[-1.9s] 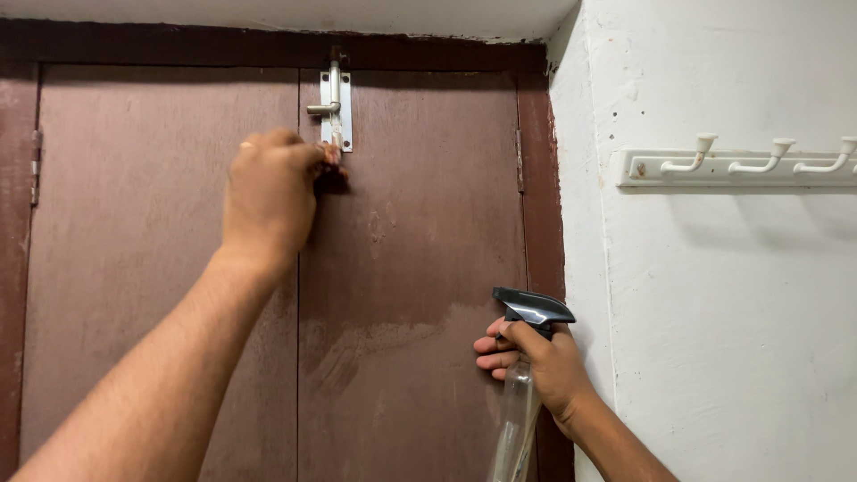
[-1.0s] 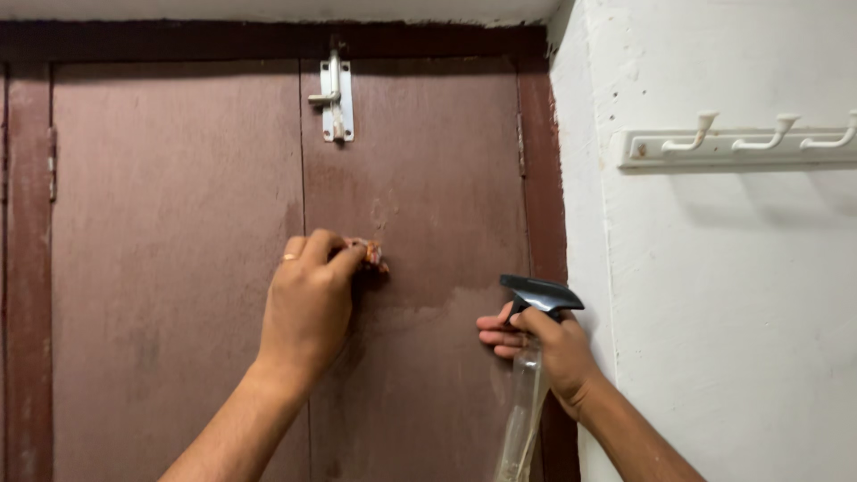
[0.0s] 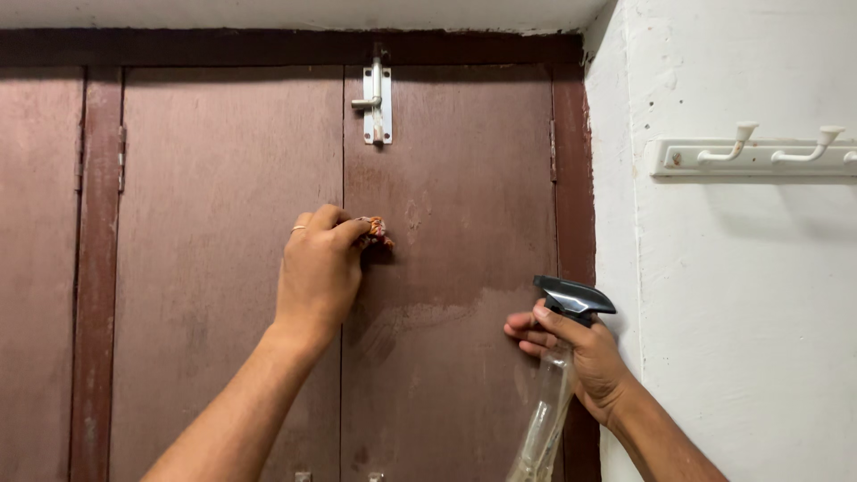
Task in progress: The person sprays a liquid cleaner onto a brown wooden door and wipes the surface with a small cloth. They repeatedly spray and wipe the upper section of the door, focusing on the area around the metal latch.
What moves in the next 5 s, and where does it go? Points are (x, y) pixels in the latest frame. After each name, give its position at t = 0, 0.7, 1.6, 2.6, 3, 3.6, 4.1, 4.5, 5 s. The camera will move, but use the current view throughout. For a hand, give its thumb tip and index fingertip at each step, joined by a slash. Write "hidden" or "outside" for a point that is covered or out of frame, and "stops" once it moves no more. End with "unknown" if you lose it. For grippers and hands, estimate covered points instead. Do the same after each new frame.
small orange patterned cloth: (376, 232) (382, 270) (388, 279) (428, 299) (438, 314) (459, 313) (461, 297) (458, 322) (456, 333)
clear spray bottle with black nozzle: (556, 375) (558, 376) (552, 404) (552, 404) (553, 407) (553, 410) (552, 414) (589, 439) (658, 471)
left hand: (356, 239)/(370, 227) (360, 276)/(375, 259) (368, 288)/(384, 274) (410, 299)/(426, 290) (419, 323)/(438, 304) (432, 327)/(451, 308) (435, 311)/(455, 295) (433, 334)/(447, 320) (424, 348)/(446, 330)
right hand: (539, 302)/(530, 314) (544, 306)/(532, 313) (541, 340)/(524, 337) (543, 349)/(524, 345) (543, 352)/(525, 347) (542, 352)/(525, 346) (542, 353)/(525, 347) (569, 353)/(564, 376) (629, 366)/(628, 391)

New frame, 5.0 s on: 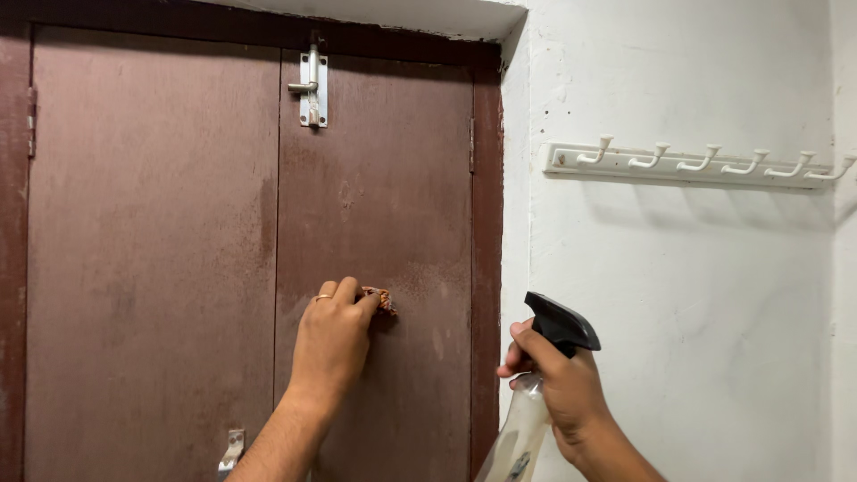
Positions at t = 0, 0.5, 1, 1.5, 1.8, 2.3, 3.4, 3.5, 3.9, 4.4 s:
small orange patterned cloth: (383, 301) (426, 258) (428, 256) (443, 260) (450, 283) (466, 269) (468, 209) (476, 255) (437, 188) (403, 181)
clear spray bottle with black nozzle: (529, 399) (555, 340) stops
left hand: (353, 315)/(374, 299) (410, 264)/(417, 258) (399, 258)/(416, 243) (413, 265)/(430, 256) (424, 290)/(437, 284) (441, 281)/(456, 269) (448, 218)/(462, 216) (459, 254)/(467, 252) (416, 191)/(429, 188) (383, 182)/(397, 179)
right hand: (515, 322)/(513, 342) (533, 265)/(525, 276) (533, 276)/(520, 284) (536, 278)/(521, 283) (537, 281)/(520, 283) stops

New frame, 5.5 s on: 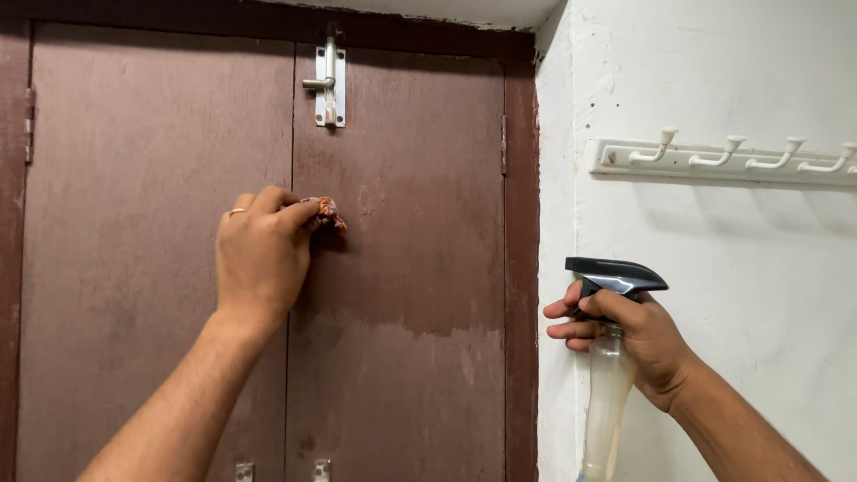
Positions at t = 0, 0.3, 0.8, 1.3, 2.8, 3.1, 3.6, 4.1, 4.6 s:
small orange patterned cloth: (325, 213) (329, 296) (329, 330) (311, 289) (349, 318) (347, 325) (339, 376) (361, 303) (382, 344)
clear spray bottle with black nozzle: (611, 363) (603, 369) (503, 427) (508, 430) (507, 428) (506, 437) (514, 472) (544, 446) (519, 445)
left hand: (312, 221)/(322, 209) (307, 306)/(322, 290) (304, 341)/(319, 324) (290, 299)/(302, 281) (328, 324)/(339, 310) (326, 334)/(337, 318) (316, 392)/(331, 371) (341, 317)/(353, 301) (349, 349)/(373, 330)
right hand: (590, 298)/(570, 299) (586, 300)/(570, 301) (498, 368)/(490, 367) (502, 379)/(486, 374) (501, 377)/(488, 373) (489, 372)/(484, 380) (494, 394)/(483, 416) (520, 372)/(509, 388) (494, 382)/(487, 387)

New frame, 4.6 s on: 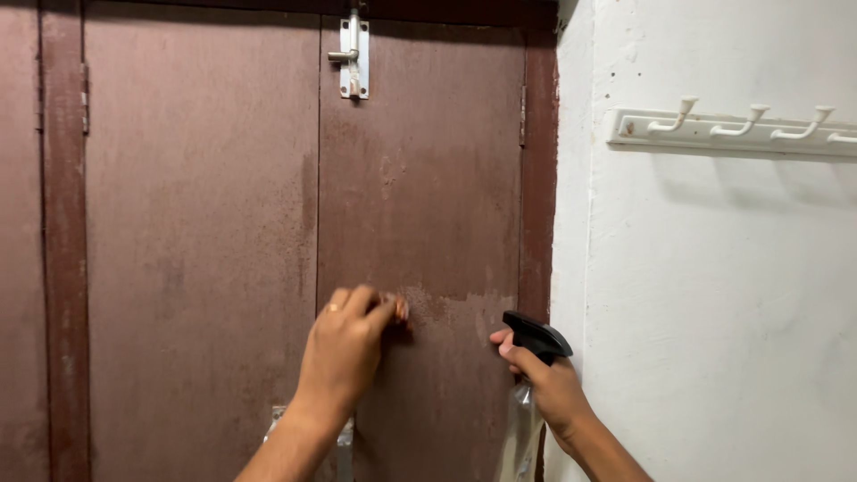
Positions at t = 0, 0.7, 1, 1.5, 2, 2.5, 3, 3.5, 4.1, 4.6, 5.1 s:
small orange patterned cloth: (399, 309) (407, 253) (419, 319) (431, 327) (431, 298) (402, 258) (388, 250) (430, 283) (453, 297) (471, 322) (480, 328)
left hand: (369, 313)/(390, 296) (386, 264)/(398, 251) (395, 324)/(411, 309) (405, 332)/(422, 317) (403, 306)/(421, 293) (380, 266)/(392, 256) (363, 258)/(378, 250) (399, 291)/(421, 275) (428, 307)/(441, 301) (446, 328)/(456, 316) (460, 339)/(468, 328)

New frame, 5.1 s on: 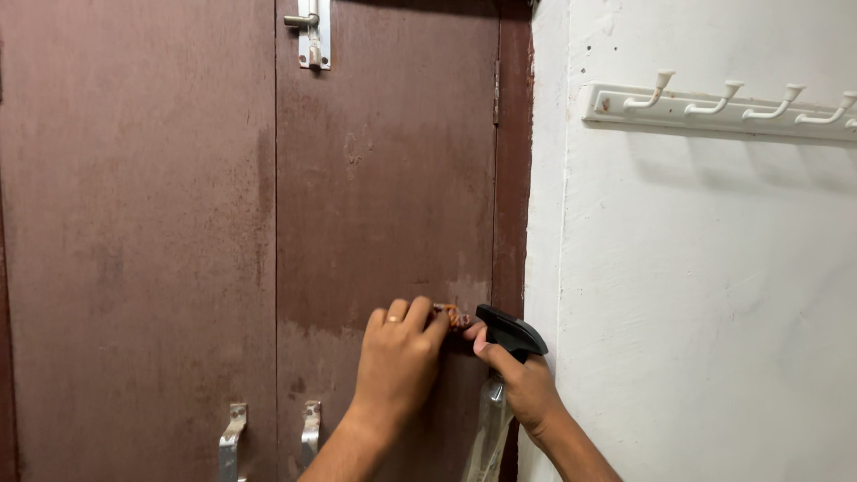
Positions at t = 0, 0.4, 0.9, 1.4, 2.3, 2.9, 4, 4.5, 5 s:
small orange patterned cloth: (454, 317) (466, 262) (474, 260) (478, 257) (490, 309) (478, 318) (454, 312) (398, 285) (344, 254)
left hand: (433, 329)/(442, 317) (445, 274)/(457, 267) (454, 274)/(467, 265) (458, 268)/(470, 263) (483, 326)/(486, 308) (464, 329)/(470, 317) (430, 322)/(442, 309) (369, 293)/(386, 282) (320, 266)/(332, 255)
right hand: (480, 345)/(471, 345) (480, 344)/(470, 345) (483, 345)/(477, 346) (488, 347)/(480, 352) (493, 355)/(482, 357) (495, 356)/(484, 356) (495, 363)/(481, 360) stops

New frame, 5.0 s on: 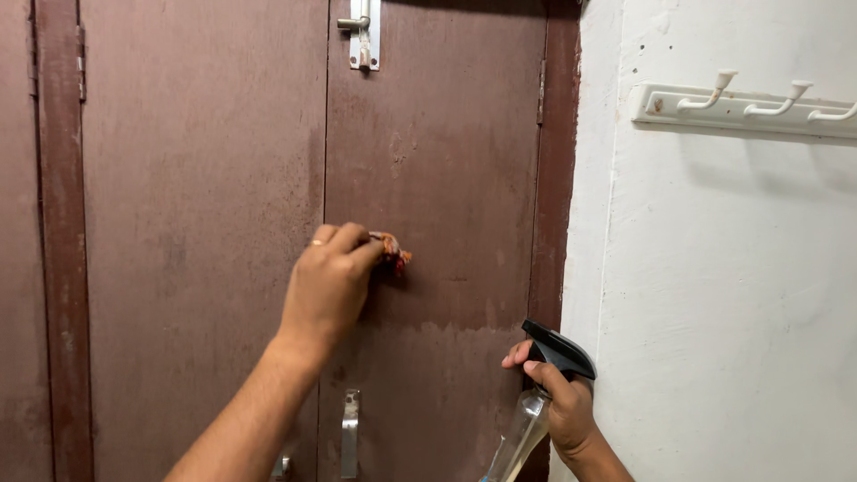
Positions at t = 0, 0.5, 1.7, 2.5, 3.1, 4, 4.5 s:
small orange patterned cloth: (391, 250) (364, 267) (354, 303) (362, 313) (308, 352) (343, 320) (439, 315)
clear spray bottle with black nozzle: (533, 408) (532, 409) (530, 414) (532, 416) (501, 457) (543, 476) (594, 469)
left hand: (368, 261)/(380, 251) (346, 271)/(356, 259) (332, 304)/(342, 288) (339, 326)/(351, 310) (295, 366)/(294, 347) (329, 334)/(330, 313) (421, 323)/(428, 307)
right hand: (535, 364)/(519, 363) (534, 366)/(519, 363) (533, 367)/(518, 364) (534, 367)/(519, 365) (482, 382)/(478, 407) (538, 403)/(527, 419) (585, 396)/(570, 399)

